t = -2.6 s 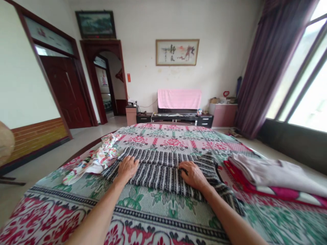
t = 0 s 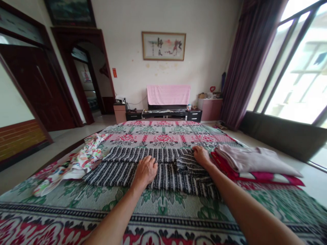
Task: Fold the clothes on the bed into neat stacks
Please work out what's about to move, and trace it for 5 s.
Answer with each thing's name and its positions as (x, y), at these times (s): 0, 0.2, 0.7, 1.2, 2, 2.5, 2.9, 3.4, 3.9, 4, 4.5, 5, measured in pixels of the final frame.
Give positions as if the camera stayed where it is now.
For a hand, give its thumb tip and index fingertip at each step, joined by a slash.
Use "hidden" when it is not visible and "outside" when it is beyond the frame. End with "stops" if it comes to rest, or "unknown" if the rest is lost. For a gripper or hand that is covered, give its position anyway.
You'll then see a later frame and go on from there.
right hand: (196, 151)/(193, 149) (194, 152)/(190, 149) (183, 160)/(178, 158) (183, 160)/(178, 157) (182, 161)/(178, 158) (194, 146)/(191, 143) (193, 150)/(189, 148) (191, 151)/(188, 149) (190, 151)/(186, 151) (189, 151)/(186, 152) (188, 150)/(188, 153) (191, 143)/(189, 147)

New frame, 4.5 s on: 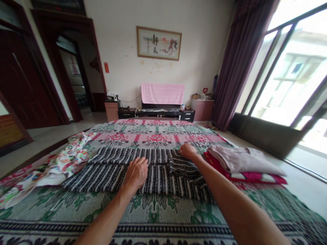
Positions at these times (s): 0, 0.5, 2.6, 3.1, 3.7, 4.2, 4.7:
left hand: (147, 165)/(148, 162) (146, 165)/(148, 161) (146, 164)/(149, 161) (145, 164)/(149, 161) (136, 151)/(147, 153) (130, 152)/(143, 153) (131, 151)/(145, 153)
right hand: (182, 150)/(181, 153) (185, 143)/(182, 147) unknown

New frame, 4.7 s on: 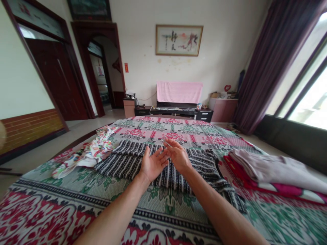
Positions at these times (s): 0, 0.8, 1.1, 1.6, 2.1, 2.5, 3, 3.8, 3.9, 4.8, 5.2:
black and white striped knit sweater: (167, 169) (167, 169) (167, 169) (167, 169) (167, 169) (167, 169) (167, 169) (156, 165) (156, 165) (155, 168) (155, 165)
left hand: (149, 146)/(162, 150) (148, 145)/(164, 146) (148, 145)/(164, 147) (144, 147)/(146, 147) (146, 156)/(143, 153) (146, 156)/(143, 153) (120, 150)/(117, 151) (118, 152)/(109, 154) (117, 152)/(110, 154) (115, 150)/(109, 153) (113, 152)/(111, 154)
right hand: (169, 149)/(168, 141) (177, 153)/(177, 146) (177, 153)/(177, 146) (192, 146)/(192, 141) (182, 153)/(181, 151) (180, 157)/(179, 153) (180, 157)/(180, 153) (180, 157)/(180, 153) (180, 157)/(180, 153) (154, 157)/(151, 150) (132, 166)/(128, 163)

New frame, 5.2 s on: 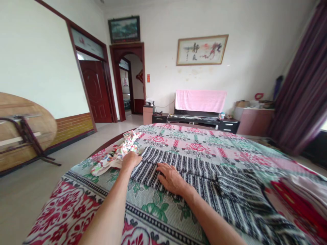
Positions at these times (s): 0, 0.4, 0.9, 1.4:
black and white striped knit sweater: (190, 180) (193, 180) (206, 183) (208, 184)
left hand: (139, 157)/(137, 159) (151, 152)/(150, 155) (170, 164)/(171, 163) (171, 160)/(172, 163)
right hand: (160, 175)/(155, 171) (160, 177)/(155, 172) (180, 153)/(175, 150) unknown

